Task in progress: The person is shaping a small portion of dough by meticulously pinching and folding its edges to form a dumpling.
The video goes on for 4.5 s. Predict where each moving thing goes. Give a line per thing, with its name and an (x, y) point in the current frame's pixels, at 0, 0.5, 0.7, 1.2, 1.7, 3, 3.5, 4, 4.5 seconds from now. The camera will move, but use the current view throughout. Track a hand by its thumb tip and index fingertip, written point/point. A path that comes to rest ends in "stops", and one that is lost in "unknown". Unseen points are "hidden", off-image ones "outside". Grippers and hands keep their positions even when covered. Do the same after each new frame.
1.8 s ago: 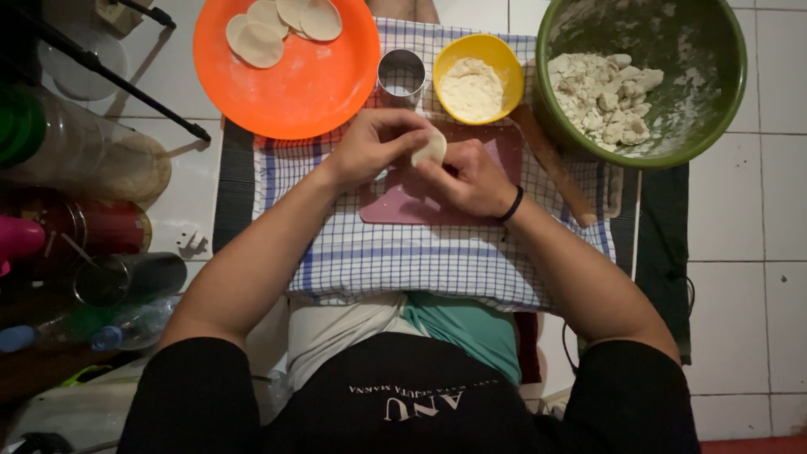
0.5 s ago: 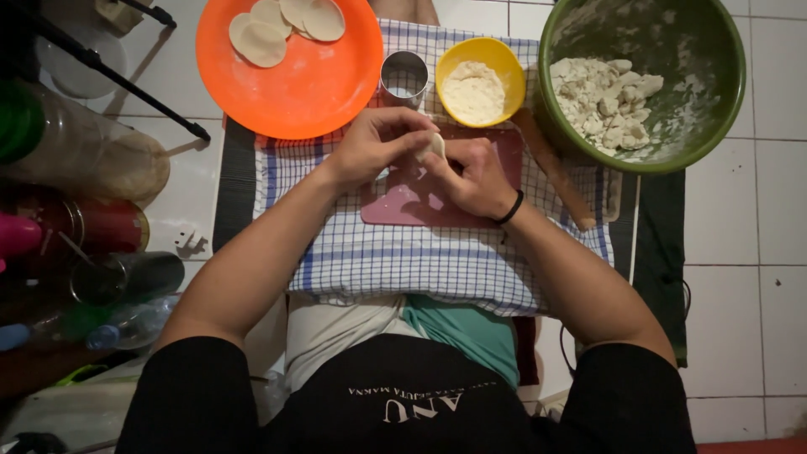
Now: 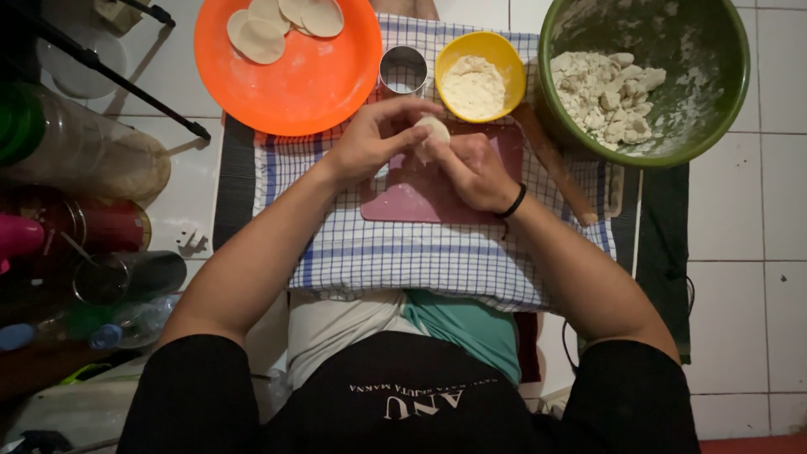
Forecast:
left hand: (430, 132)/(441, 109) (426, 132)/(433, 121) (427, 124)/(435, 115) (424, 130)/(427, 130) (423, 125)/(430, 126) (424, 128)/(432, 120) (424, 122)/(429, 102) (420, 129)/(429, 110) (421, 130)/(428, 110)
right hand: (433, 143)/(443, 181) (419, 162)/(445, 182) (425, 150)/(446, 180) (415, 164)/(443, 179) (415, 155)/(441, 175) (418, 148)/(442, 178) (429, 130)/(445, 167) (439, 139)/(439, 164) (436, 138)/(437, 161)

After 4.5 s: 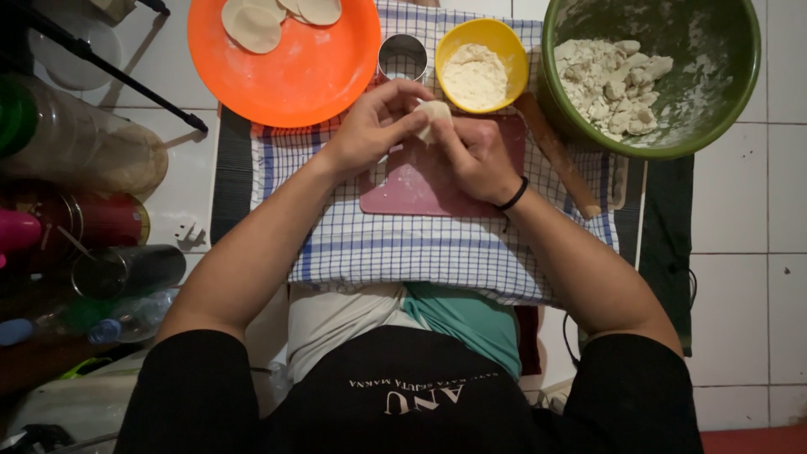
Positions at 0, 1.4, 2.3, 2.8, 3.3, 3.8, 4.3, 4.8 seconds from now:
left hand: (424, 119)/(431, 99) (424, 120)/(427, 108) (431, 120)/(436, 105) (430, 120)/(437, 107) (424, 112)/(430, 123) (421, 105)/(428, 108) (421, 111)/(427, 120) (426, 116)/(427, 120)
right hand: (439, 128)/(441, 151) (429, 138)/(425, 151) (425, 136)/(442, 167) (424, 136)/(442, 170) (418, 140)/(435, 170) (433, 120)/(445, 153) (420, 142)/(442, 164) (412, 145)/(432, 169)

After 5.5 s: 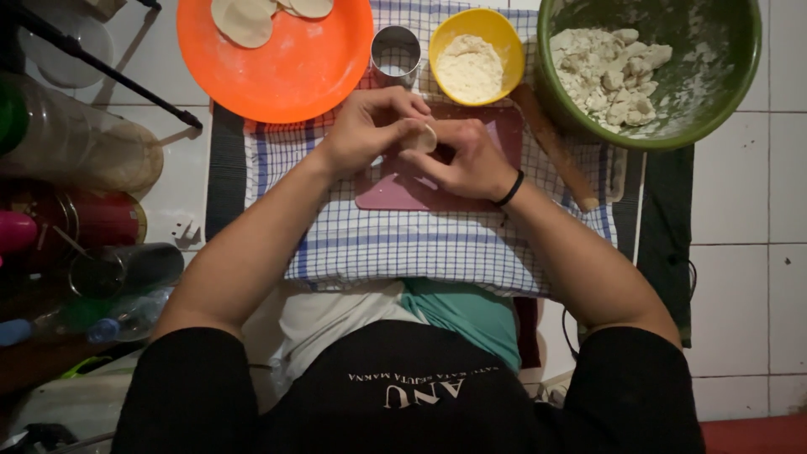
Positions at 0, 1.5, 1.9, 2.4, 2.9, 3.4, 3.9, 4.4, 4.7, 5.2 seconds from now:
small round dough wrapper: (421, 137) (420, 129) (423, 125) (429, 105) (416, 118) (419, 122) (425, 108) (420, 124) stops
left hand: (425, 124)/(425, 119) (419, 123)/(415, 125) (417, 113)/(417, 116) (412, 102)/(419, 103) (416, 113)/(407, 119) (421, 125)/(423, 116) (413, 103)/(415, 102) (419, 117)/(421, 117) (415, 118)/(418, 116) (423, 125)/(421, 120)
right hand: (405, 152)/(430, 162) (417, 148)/(408, 148) (424, 133)/(430, 143) (432, 120)/(428, 112) (421, 131)/(419, 127) (420, 144)/(420, 139) (433, 119)/(432, 123) (425, 134)/(424, 133) (416, 142)/(412, 136) (422, 141)/(416, 139)

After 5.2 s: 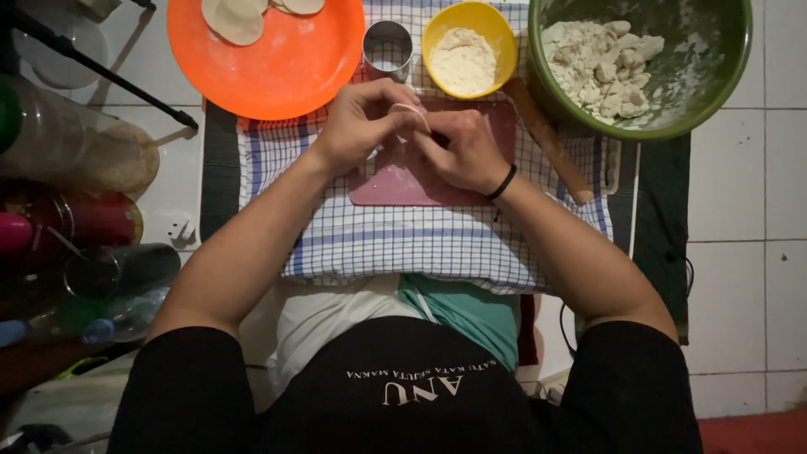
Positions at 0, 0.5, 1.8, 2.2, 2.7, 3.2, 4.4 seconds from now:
small round dough wrapper: (410, 120) (419, 115) (411, 124) (418, 120) (413, 129) (408, 136) (416, 116)
left hand: (416, 122)/(415, 117) (408, 111)/(399, 110) (411, 113)/(416, 110) (411, 104)/(416, 102) (416, 115)/(413, 120) (415, 116)/(420, 116) (406, 105)/(409, 105)
right hand: (415, 138)/(410, 136) (420, 124)/(419, 134) (404, 149)/(404, 139) (414, 133)/(411, 144) (406, 152)/(401, 144) (418, 131)/(416, 137) (418, 126)/(417, 134)

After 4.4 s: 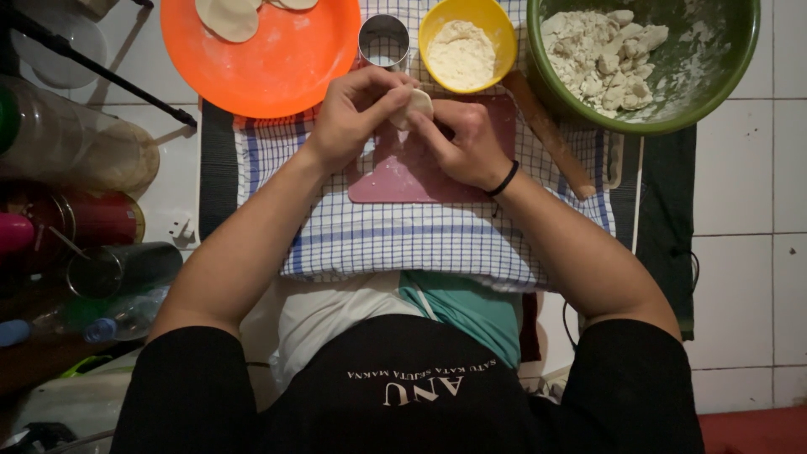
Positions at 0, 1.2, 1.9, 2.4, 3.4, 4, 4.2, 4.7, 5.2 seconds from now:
left hand: (402, 99)/(406, 99) (409, 114)/(405, 116) (411, 118)/(405, 116) (411, 120)/(400, 117) (401, 95)/(401, 103) (404, 103)/(404, 109) (401, 86)/(406, 93) (405, 97)/(406, 94) (412, 99)/(415, 98)
right hand: (415, 120)/(414, 128) (401, 150)/(400, 140) (401, 141)/(393, 129) (409, 143)/(410, 147) (410, 119)/(407, 124) (401, 135)/(408, 128) (408, 111)/(411, 108) (413, 120)/(407, 104) (412, 123)/(423, 128)

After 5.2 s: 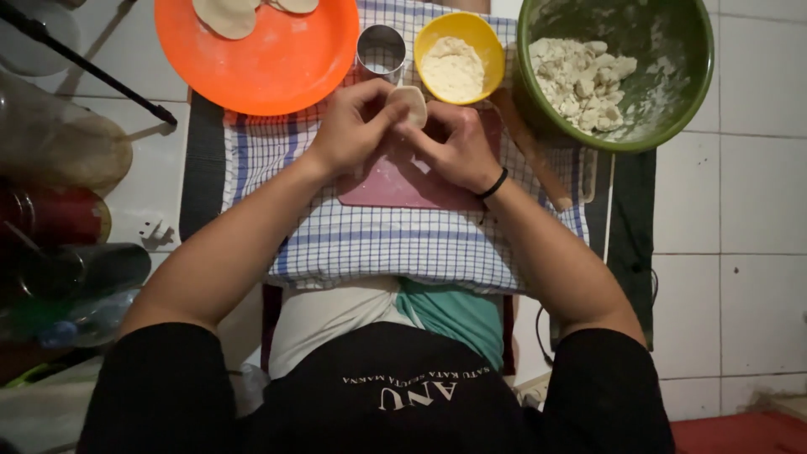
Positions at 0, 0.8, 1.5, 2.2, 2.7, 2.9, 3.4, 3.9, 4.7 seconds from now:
small round dough wrapper: (407, 107) (415, 114) (418, 102) (405, 104) (408, 111) (407, 116) (410, 127) (411, 127) (409, 120)
right hand: (404, 132)/(414, 137) (404, 131)/(413, 104) (420, 111)/(421, 101) (416, 115)/(416, 121) (408, 127)/(407, 136) (408, 133)/(409, 142) (408, 143)/(404, 136) (407, 143)/(412, 149) (400, 137)/(401, 140)

